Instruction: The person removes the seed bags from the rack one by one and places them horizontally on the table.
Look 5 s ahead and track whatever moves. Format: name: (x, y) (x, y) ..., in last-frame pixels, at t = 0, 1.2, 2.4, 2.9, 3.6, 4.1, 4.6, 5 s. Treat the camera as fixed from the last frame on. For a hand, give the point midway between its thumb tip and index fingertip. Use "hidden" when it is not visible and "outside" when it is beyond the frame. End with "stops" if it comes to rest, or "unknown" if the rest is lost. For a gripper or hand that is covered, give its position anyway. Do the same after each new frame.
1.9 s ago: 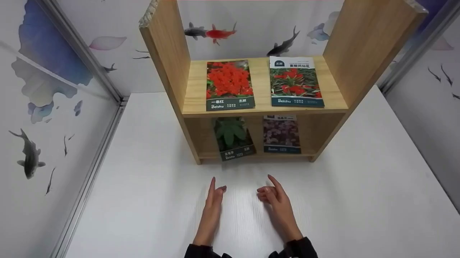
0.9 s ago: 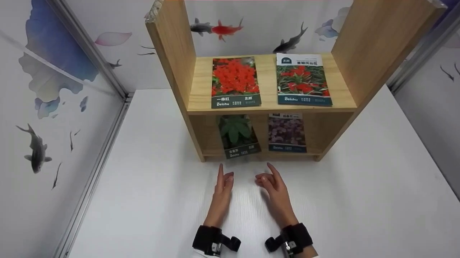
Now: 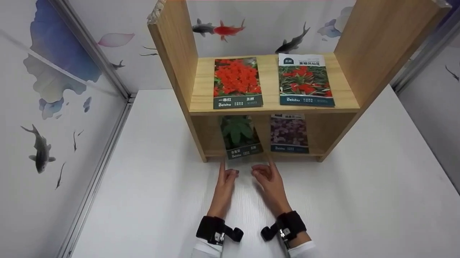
green leaf seed packet: (240, 134) (240, 134) (238, 136) (237, 139) (237, 142) (239, 145) (238, 148) (238, 152)
left hand: (232, 165) (233, 157) (228, 154) (227, 157) (226, 159) (228, 161) (227, 164) (227, 167)
right hand: (265, 163) (263, 156) (260, 153) (260, 156) (260, 160) (260, 163) (260, 165) (259, 170)

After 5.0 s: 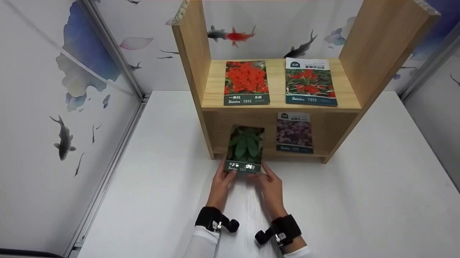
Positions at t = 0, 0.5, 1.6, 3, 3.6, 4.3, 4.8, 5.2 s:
green leaf seed packet: (244, 149) (243, 152) (238, 164) (232, 180) (227, 185) (213, 189) (204, 189) (198, 188)
left hand: (234, 163) (232, 167) (227, 179) (218, 194) (213, 200) (200, 204) (190, 204) (185, 204)
right hand: (264, 167) (262, 170) (258, 181) (250, 197) (244, 203) (232, 204) (223, 203) (216, 202)

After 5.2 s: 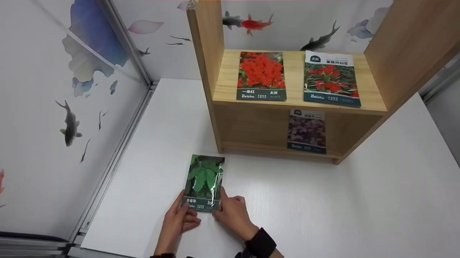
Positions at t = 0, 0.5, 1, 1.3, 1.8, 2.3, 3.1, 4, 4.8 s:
left hand: (190, 197) (186, 196) (188, 196) (188, 196) (187, 194) (187, 195) (208, 195) (245, 189) (260, 179)
right hand: (222, 198) (217, 199) (217, 200) (218, 200) (219, 197) (232, 188) (256, 184) (286, 187) (306, 185)

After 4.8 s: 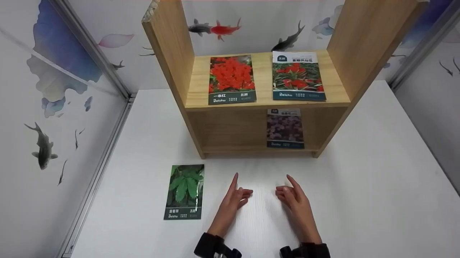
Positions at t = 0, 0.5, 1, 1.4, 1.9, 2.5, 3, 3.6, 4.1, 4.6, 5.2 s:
left hand: (242, 180) (251, 178) (255, 172) (261, 169) (262, 164) (265, 160) (271, 158) (276, 152) (276, 150) (274, 152) (272, 157)
right hand: (288, 181) (292, 176) (300, 170) (304, 165) (306, 160) (307, 156) (306, 154) (302, 145) (302, 144) (302, 146) (303, 150)

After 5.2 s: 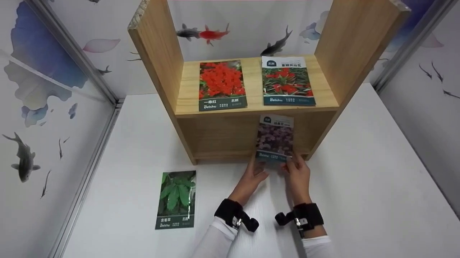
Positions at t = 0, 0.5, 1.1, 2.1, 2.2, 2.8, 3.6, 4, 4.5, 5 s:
purple flower seed packet: (275, 138) (275, 141) (275, 147) (274, 153) (274, 154) (269, 161) (259, 170) (251, 175) (245, 180) (239, 185)
left hand: (264, 161) (263, 164) (261, 168) (258, 175) (258, 176) (252, 182) (242, 190) (235, 195) (229, 200) (224, 207)
right hand: (294, 153) (294, 156) (293, 162) (292, 169) (292, 170) (288, 177) (277, 184) (269, 190) (264, 196) (260, 200)

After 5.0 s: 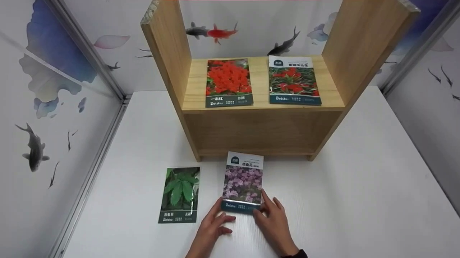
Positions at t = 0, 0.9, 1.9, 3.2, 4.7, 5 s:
purple flower seed packet: (242, 183) (231, 189) (223, 193) (219, 194) stops
left hand: (227, 204) (219, 206) (213, 212) (214, 221) (238, 182) (250, 167)
right hand: (262, 199) (250, 205) (243, 209) (239, 209) (283, 177) (305, 161)

